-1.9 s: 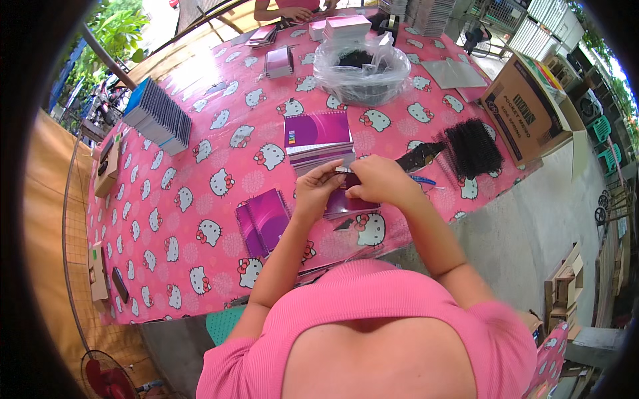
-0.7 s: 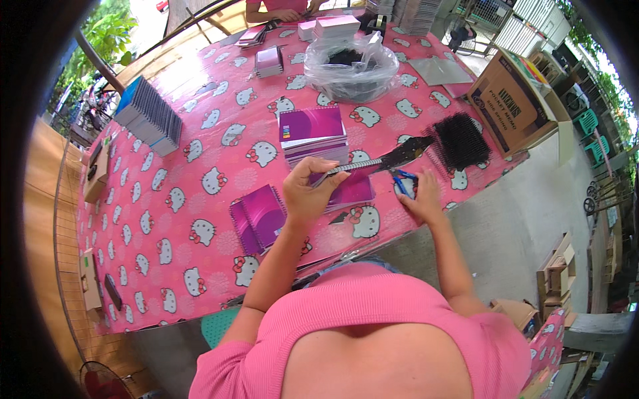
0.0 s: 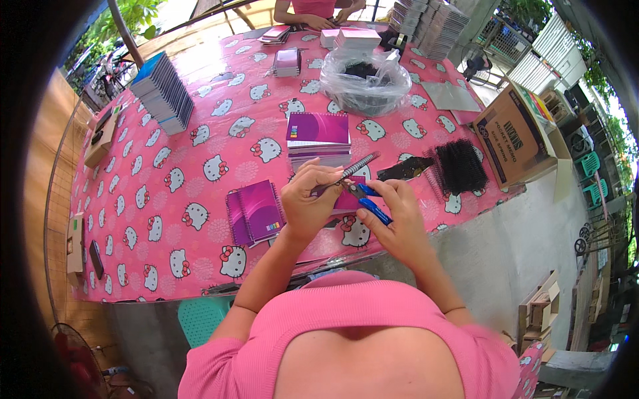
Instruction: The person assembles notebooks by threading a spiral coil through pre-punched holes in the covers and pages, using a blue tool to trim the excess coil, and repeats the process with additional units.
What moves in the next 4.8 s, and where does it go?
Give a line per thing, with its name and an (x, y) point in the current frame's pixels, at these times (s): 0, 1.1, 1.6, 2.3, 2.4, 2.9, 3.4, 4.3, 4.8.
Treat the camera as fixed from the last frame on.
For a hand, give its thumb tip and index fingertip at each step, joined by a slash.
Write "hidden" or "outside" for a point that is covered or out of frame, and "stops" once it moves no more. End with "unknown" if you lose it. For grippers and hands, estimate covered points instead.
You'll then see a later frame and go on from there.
blue-handled cutting pliers: (367, 199) (390, 186) (373, 183) (372, 178) (372, 180) (375, 177) (377, 188) (403, 188) (394, 198)
purple spiral notebook: (345, 174) (362, 202) (331, 219) (328, 226) (324, 229) (326, 224) (327, 230) (255, 195) (263, 211)
left hand: (345, 183)/(338, 177) (368, 193)/(367, 160) (341, 181)/(345, 150) (340, 190)/(346, 159) (342, 191)/(347, 164) (338, 189)/(338, 167) (339, 193)/(338, 172) (269, 212)/(270, 210) (280, 236)/(278, 226)
right hand: (360, 213)/(372, 183) (367, 200)/(375, 179) (363, 206)/(379, 164) (368, 193)/(381, 156) (373, 199)/(383, 165) (378, 192)/(386, 160) (378, 202)/(384, 180) (395, 192)/(410, 178) (389, 204)/(404, 190)

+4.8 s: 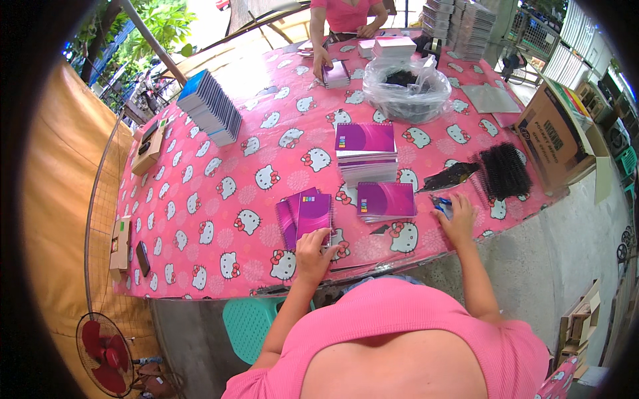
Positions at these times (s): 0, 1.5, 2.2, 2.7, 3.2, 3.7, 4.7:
blue-handled cutting pliers: (441, 204) (462, 205) stops
purple spiral notebook: (385, 199) (386, 200) (393, 209) (386, 211) (388, 203) stops
black spiral coil: hidden hidden hidden hidden (476, 162) (428, 202) (415, 199)
left hand: (331, 241)/(329, 232) (366, 195)/(354, 197) (356, 209)/(338, 200) (398, 209)/(397, 206) (402, 205)/(399, 200) (405, 206)/(400, 198) (406, 204)/(402, 195)
right hand: (436, 210)/(451, 197) (409, 190)/(405, 198) (404, 210)/(416, 201) (394, 220)/(401, 202) (469, 163)/(472, 158) (423, 203)/(421, 194) (411, 201)/(419, 193)

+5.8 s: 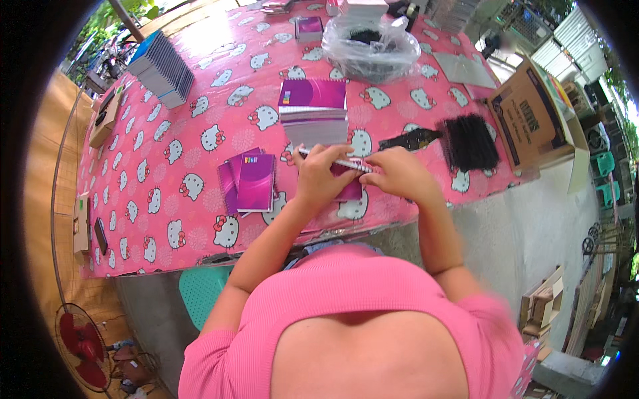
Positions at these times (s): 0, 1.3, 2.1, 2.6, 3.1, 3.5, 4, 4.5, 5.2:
blue-handled cutting pliers: (422, 171) (422, 171) (422, 171) (422, 171) (422, 171) (422, 171) (414, 164) (365, 187) (347, 142)
purple spiral notebook: (336, 165) (332, 158) (337, 167) (332, 160) (331, 159) (350, 167) (346, 143) (348, 145) (311, 157)
black spiral coil: (355, 166) (341, 153) (338, 161) (329, 151) (328, 151) (352, 159) (351, 139) (354, 138) (338, 146)
left hand: (354, 173)/(350, 152) (330, 156)/(328, 142) (337, 167)/(336, 156) (333, 160)/(327, 143) (325, 163)/(322, 144) (324, 163)/(323, 152) (341, 152)/(332, 146) (336, 154)/(334, 152) (334, 210)/(331, 192)
right hand: (364, 181)/(368, 165) (346, 168)/(357, 161) (350, 186)/(360, 170) (341, 183)/(353, 165) (336, 180)/(344, 164) (394, 128)/(404, 119) (408, 176)/(418, 157) (371, 182)/(359, 185) (327, 156)/(341, 146)

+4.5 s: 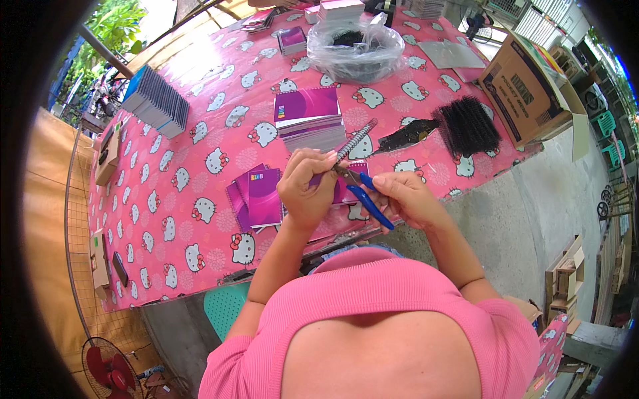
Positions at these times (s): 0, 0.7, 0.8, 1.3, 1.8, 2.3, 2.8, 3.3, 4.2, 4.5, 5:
blue-handled cutting pliers: (363, 192) (346, 151) (334, 162) (305, 188) (301, 188) (348, 175) (352, 173) (322, 172) (403, 175) stops
purple spiral notebook: (344, 153) (244, 173) (178, 200) (131, 263) (126, 288) (226, 291) (228, 288) (168, 296) (147, 258) (110, 292) (214, 211)
black spiral coil: (349, 145) (335, 154) (321, 164) (299, 190) (299, 224) (322, 230) (324, 231) (305, 234) (268, 176) (272, 168) hidden
left hand: (335, 163)/(332, 161) (340, 216)/(335, 200) (314, 180)/(304, 154) (287, 181)/(285, 142) (280, 184)/(285, 152) (309, 181)/(321, 158) (315, 195)/(322, 163) (294, 199)/(296, 164) (243, 165)/(230, 142) (230, 167)/(221, 150) (251, 196)/(238, 186)
right hand: (372, 185)/(361, 189) (327, 166)/(339, 154) (318, 178)/(331, 158) (297, 212)/(304, 178) (319, 201)/(321, 157) (362, 189)/(353, 148) (360, 188)/(369, 147) (344, 181)/(337, 144) (394, 183)/(412, 160) (307, 203)/(307, 169) (269, 216)/(267, 200)

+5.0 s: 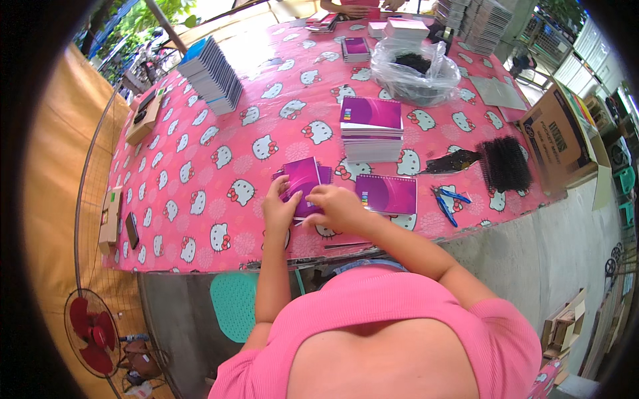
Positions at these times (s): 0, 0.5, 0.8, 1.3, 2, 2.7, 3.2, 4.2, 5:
purple spiral notebook: (304, 184) (341, 157) (341, 157) (341, 157) (341, 157) hidden hidden hidden hidden
bunch of purple spiral notebooks: (323, 178) (323, 178) (323, 178) (323, 178) (323, 178) (308, 190) (292, 195) (267, 213) (276, 217)
left hand: (298, 187)/(286, 174) (316, 136)/(312, 126) (358, 92)/(353, 79) (405, 32)/(389, 18) (257, 182)/(249, 187) (305, 173)/(305, 171) (295, 211)/(276, 177) (152, 217)/(134, 219) (138, 227)/(127, 227)
right hand: (315, 210)/(316, 195) (430, 142)/(431, 134) (453, 42)/(460, 31) (598, 315)/(617, 303) (506, 304)/(540, 348) (318, 174)/(330, 163) (304, 213)/(316, 180) (269, 225)/(272, 201) (275, 228)/(278, 204)

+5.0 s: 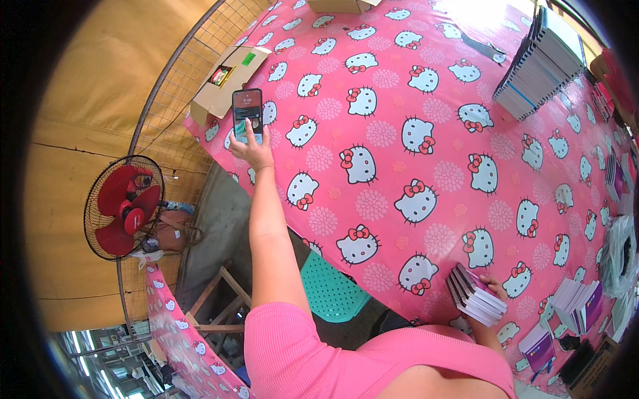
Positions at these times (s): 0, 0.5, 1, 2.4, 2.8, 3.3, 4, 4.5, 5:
purple unbound notebook: (538, 348) (538, 348) (538, 348) (538, 348) (538, 348) (538, 348) (550, 358) (544, 353) (545, 357)
bunch of purple spiral notebooks: (476, 295) (477, 295) (475, 292) (629, 178) (621, 174) (617, 169) stops
black spiral coil: hidden hidden hidden hidden hidden hidden hidden (559, 334) (566, 355)
black smartphone: (248, 115) (248, 113) (258, 118) (260, 127) stops
left hand: (267, 126)/(248, 119) (267, 124)/(249, 117) (268, 125)/(245, 119) (454, 141)/(450, 120) (448, 142)/(448, 121) (451, 132)/(447, 112) (552, 332)/(566, 302) (545, 353)/(548, 348) (545, 358)/(552, 351)
right hand: (464, 298)/(489, 286) (465, 296)/(489, 286) (454, 293)/(482, 274) (625, 170)/(624, 175) (618, 169)/(616, 174) unknown

